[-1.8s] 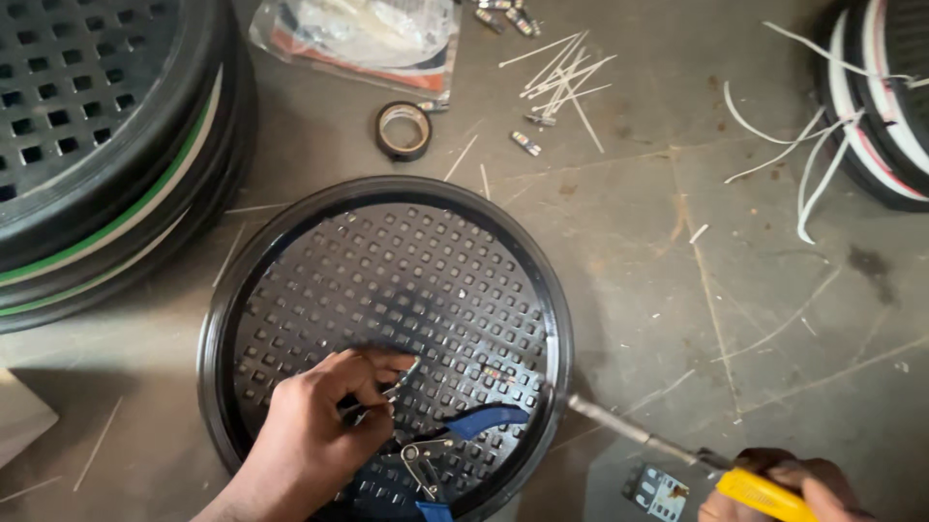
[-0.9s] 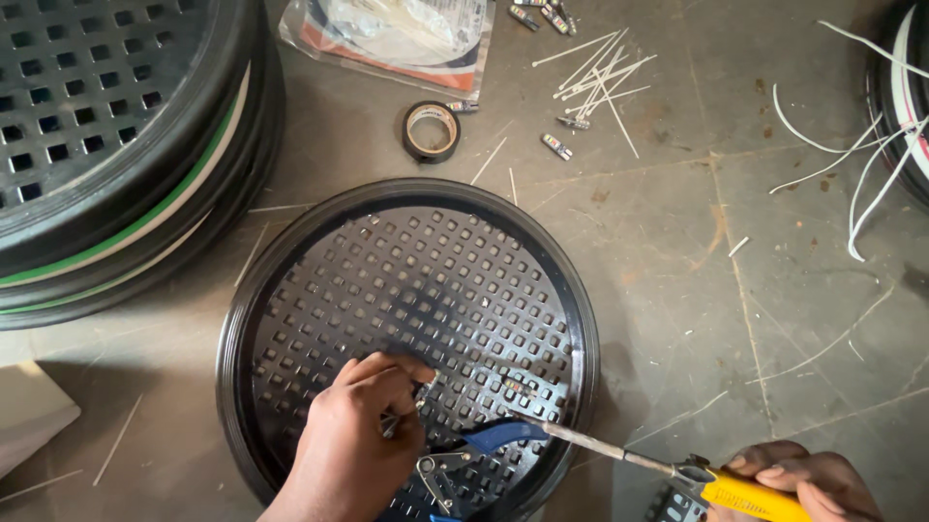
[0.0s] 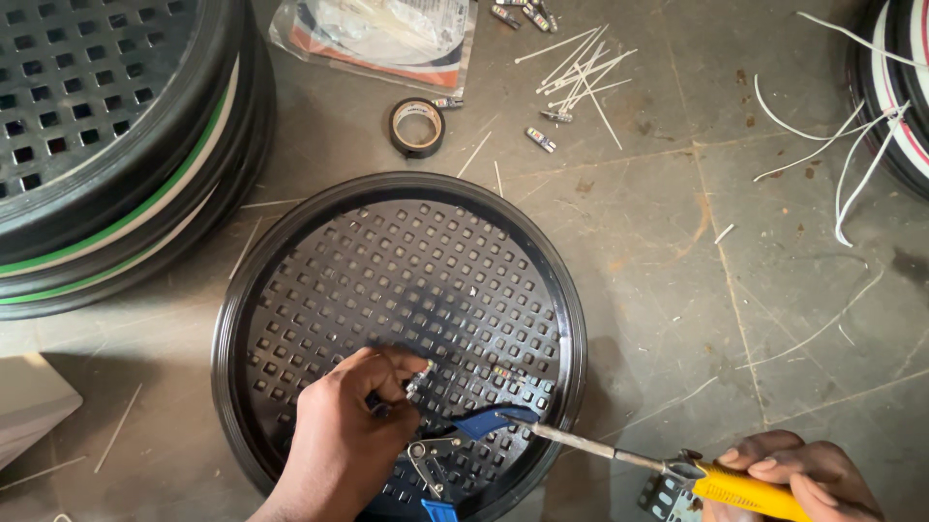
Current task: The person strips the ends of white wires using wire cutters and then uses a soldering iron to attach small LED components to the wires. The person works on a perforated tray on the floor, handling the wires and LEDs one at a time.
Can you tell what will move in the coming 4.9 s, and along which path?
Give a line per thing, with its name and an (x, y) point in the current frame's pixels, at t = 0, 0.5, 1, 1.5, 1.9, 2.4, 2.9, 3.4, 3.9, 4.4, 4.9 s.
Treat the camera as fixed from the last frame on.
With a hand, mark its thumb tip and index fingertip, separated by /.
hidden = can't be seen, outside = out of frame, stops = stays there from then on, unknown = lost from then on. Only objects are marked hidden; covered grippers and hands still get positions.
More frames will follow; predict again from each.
yellow-handled soldering iron: (710, 483) (682, 486) (607, 510) (543, 482) (542, 481) (541, 484) (535, 477) (528, 473) (510, 483) (484, 495) (482, 498)
left hand: (401, 409)/(389, 401) (402, 408)/(393, 405) (399, 409)/(398, 396) (402, 406)/(395, 399) (403, 409)/(386, 406) (404, 409)/(387, 408) (400, 407)/(390, 402) (385, 409)/(391, 389) stops
right hand: (801, 476)/(770, 467) (781, 489)/(747, 481) outside/(674, 509) (600, 511)/(598, 488) (597, 512)/(596, 483) (590, 513)/(595, 485) (586, 511)/(587, 484) (578, 502)/(576, 480) (546, 515)/(562, 495) (502, 519)/(528, 521) outside

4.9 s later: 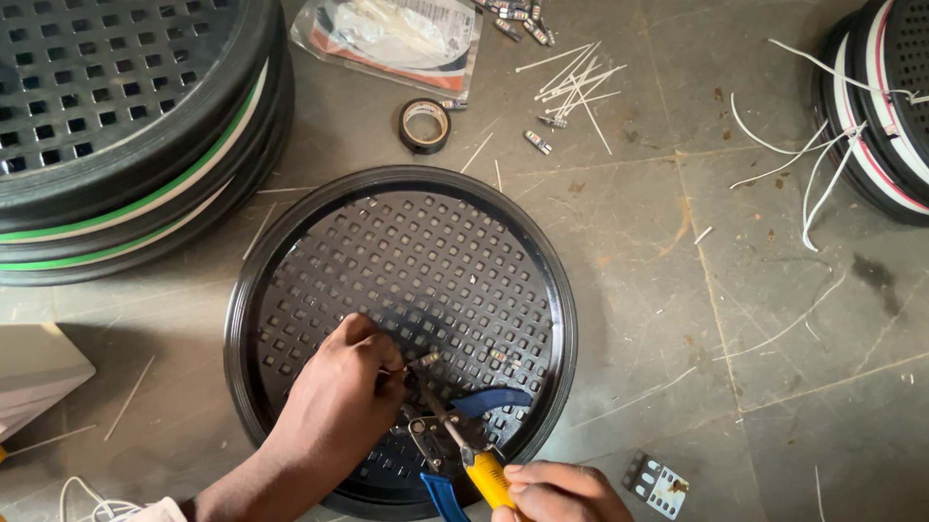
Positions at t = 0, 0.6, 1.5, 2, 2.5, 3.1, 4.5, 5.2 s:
yellow-handled soldering iron: (483, 470) (482, 484) (831, 385) (878, 382) (866, 364) (846, 375) (810, 350) (728, 429)
small LED bulb with white wire: (425, 360) (425, 364) (426, 358) (406, 360) (411, 355) (423, 346) stops
left hand: (389, 382)/(389, 372) (393, 385)/(390, 370) (387, 379)/(392, 365) (387, 373)/(376, 371) (385, 370)/(377, 370) (392, 360)/(391, 353) (399, 368)/(398, 356) (395, 366)/(398, 355)
right hand: (499, 494)/(524, 494) (518, 501)/(514, 489) (880, 411)/(850, 397) (921, 428)/(919, 411) (911, 408)/(893, 384) (895, 421)/(864, 403) (873, 402)/(820, 372) (794, 432)/(749, 402)

